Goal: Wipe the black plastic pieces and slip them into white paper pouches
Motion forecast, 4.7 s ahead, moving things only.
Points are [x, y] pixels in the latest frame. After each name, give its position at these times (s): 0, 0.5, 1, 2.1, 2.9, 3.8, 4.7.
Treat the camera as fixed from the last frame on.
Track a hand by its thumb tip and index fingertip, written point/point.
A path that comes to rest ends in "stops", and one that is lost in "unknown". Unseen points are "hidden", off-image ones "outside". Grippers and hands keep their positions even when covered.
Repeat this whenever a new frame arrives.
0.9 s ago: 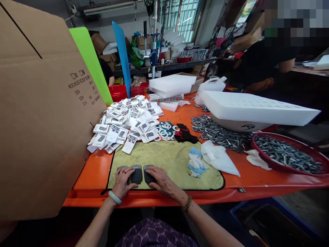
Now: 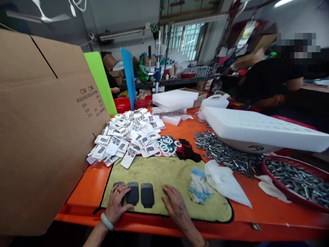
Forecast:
right hand: [165, 196]/[162, 188] [165, 194]/[162, 186] [163, 194]/[161, 188] [153, 109]/[153, 103] [149, 105]/[150, 101] [148, 108]/[148, 105] [145, 107]/[148, 103]

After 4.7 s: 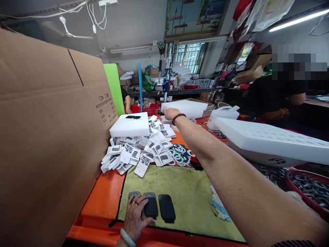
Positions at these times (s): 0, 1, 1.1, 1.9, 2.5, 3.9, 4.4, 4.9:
white paper pouch: hidden hidden hidden hidden hidden [253, 196] [177, 204] outside
left hand: [154, 222]/[148, 201] [155, 222]/[148, 200] [155, 223]/[148, 201] [153, 220]/[148, 201] [150, 220]/[148, 203] [169, 232]/[168, 216] [170, 206]/[174, 205] [167, 223]/[166, 236]
right hand: [162, 115]/[164, 112] [157, 118]/[157, 114] [157, 118]/[158, 115] [168, 166]/[163, 160] [168, 168]/[163, 158] [247, 198]/[245, 199] [187, 221]/[184, 222] [168, 223]/[170, 227]

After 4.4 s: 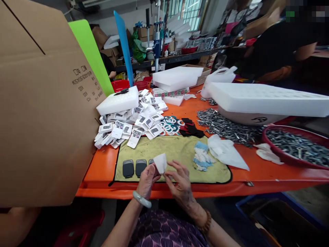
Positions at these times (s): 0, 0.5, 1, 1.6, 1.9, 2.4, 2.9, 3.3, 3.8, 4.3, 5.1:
black plastic piece: [152, 163] [152, 163] [152, 163] [153, 168] [154, 170] [152, 174] [157, 179] [149, 172] [147, 168] [152, 172] [149, 181]
white paper pouch: [160, 163] [156, 200] [151, 206] [149, 194] [146, 191] [149, 188] [151, 204] [148, 195] [148, 194] [151, 197] [149, 180]
left hand: [153, 165]/[159, 165] [150, 177]/[152, 186] [146, 183]/[148, 191] [147, 194]/[147, 197] [147, 190]/[147, 193] [150, 186]/[149, 190] [155, 186]/[149, 188] [145, 176]/[142, 181] [144, 175]/[140, 179] [149, 182]/[144, 184] [143, 170]/[141, 175]
right hand: [168, 174]/[165, 175] [152, 177]/[155, 180] [151, 182]/[158, 192] [155, 175]/[151, 162] [156, 174]/[152, 163] [153, 174]/[155, 166] [154, 180]/[154, 174] [156, 179]/[157, 172] [156, 176]/[161, 180] [162, 177]/[165, 178] [151, 179]/[154, 171]

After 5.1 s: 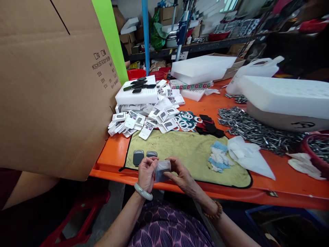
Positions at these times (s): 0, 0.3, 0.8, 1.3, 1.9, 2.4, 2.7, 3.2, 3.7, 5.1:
black plastic piece: [152, 155] [152, 155] [152, 155] [152, 155] [152, 155] [152, 155] [152, 155] [152, 155] [152, 155] [156, 169]
white paper pouch: [162, 171] [170, 161] stops
white paper pouch: hidden hidden hidden [263, 163] [215, 152] [162, 176] [158, 179] [150, 196] [152, 196] [156, 186]
left hand: [158, 160]/[154, 165] [149, 157]/[147, 158] [150, 161]/[148, 162] [155, 162]/[152, 163] [166, 165]/[164, 165] [156, 161]/[160, 167] [155, 166]/[158, 172] [148, 170]/[151, 178] [150, 176]/[148, 179] [156, 176]/[152, 178]
right hand: [165, 170]/[167, 163] [170, 156]/[173, 152] [227, 151]/[226, 151] [242, 156]/[241, 157] [212, 157]/[210, 158] [162, 163]/[164, 154] [159, 169]/[163, 176] [154, 173]/[156, 182] [154, 172]/[158, 179] [155, 170]/[153, 165]

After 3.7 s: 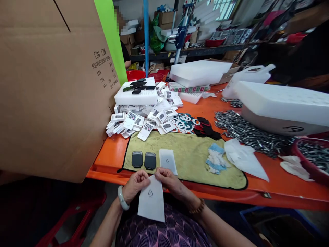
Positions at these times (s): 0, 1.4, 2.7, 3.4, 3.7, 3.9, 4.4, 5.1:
black plastic piece: [150, 161] [156, 171] hidden hidden hidden hidden hidden hidden
white paper pouch: [152, 198] [155, 188] [153, 164] [153, 157] stops
left hand: [150, 178]/[147, 181] [155, 178]/[152, 180] [142, 164]/[137, 161] [140, 168]/[137, 166] [145, 168]/[143, 167] [144, 168]/[141, 167] [147, 169]/[144, 168] [154, 171]/[151, 170]
right hand: [154, 173]/[158, 181] [155, 172]/[153, 166] [151, 161]/[152, 155] [224, 150]/[222, 151] [236, 156]/[237, 158] [236, 157]/[236, 157] stops

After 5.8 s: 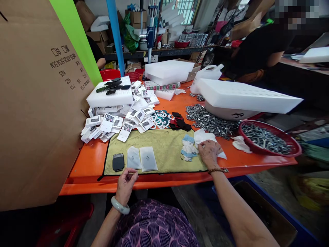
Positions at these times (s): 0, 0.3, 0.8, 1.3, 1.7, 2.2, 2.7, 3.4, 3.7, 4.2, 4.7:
black plastic piece: [118, 162] [118, 162] [118, 162] [118, 162] [118, 162] [118, 162] [116, 163] [122, 169] [127, 165] [132, 160] [135, 160]
white paper pouch: [212, 146] [209, 146] [133, 163] [133, 180] [129, 194] [116, 204] [115, 187] [120, 183] [126, 182] [132, 179] [143, 184]
left hand: [138, 172]/[137, 173] [139, 172]/[138, 173] [135, 162]/[137, 161] [127, 169]/[132, 173] [121, 173]/[126, 178] [115, 186]/[113, 188] [114, 183]/[115, 185] [121, 178]/[121, 181] [127, 174]/[124, 177] [132, 170]/[128, 173] [134, 172]/[131, 176]
right hand: [201, 145]/[200, 147] [200, 146]/[198, 147] [137, 171]/[135, 170] [130, 169]/[137, 174] [126, 173]/[132, 180] [116, 177]/[123, 181] [119, 169]/[115, 158] [122, 169]/[122, 162] [129, 164]/[131, 156] [138, 168]/[143, 169] [144, 166]/[147, 167]

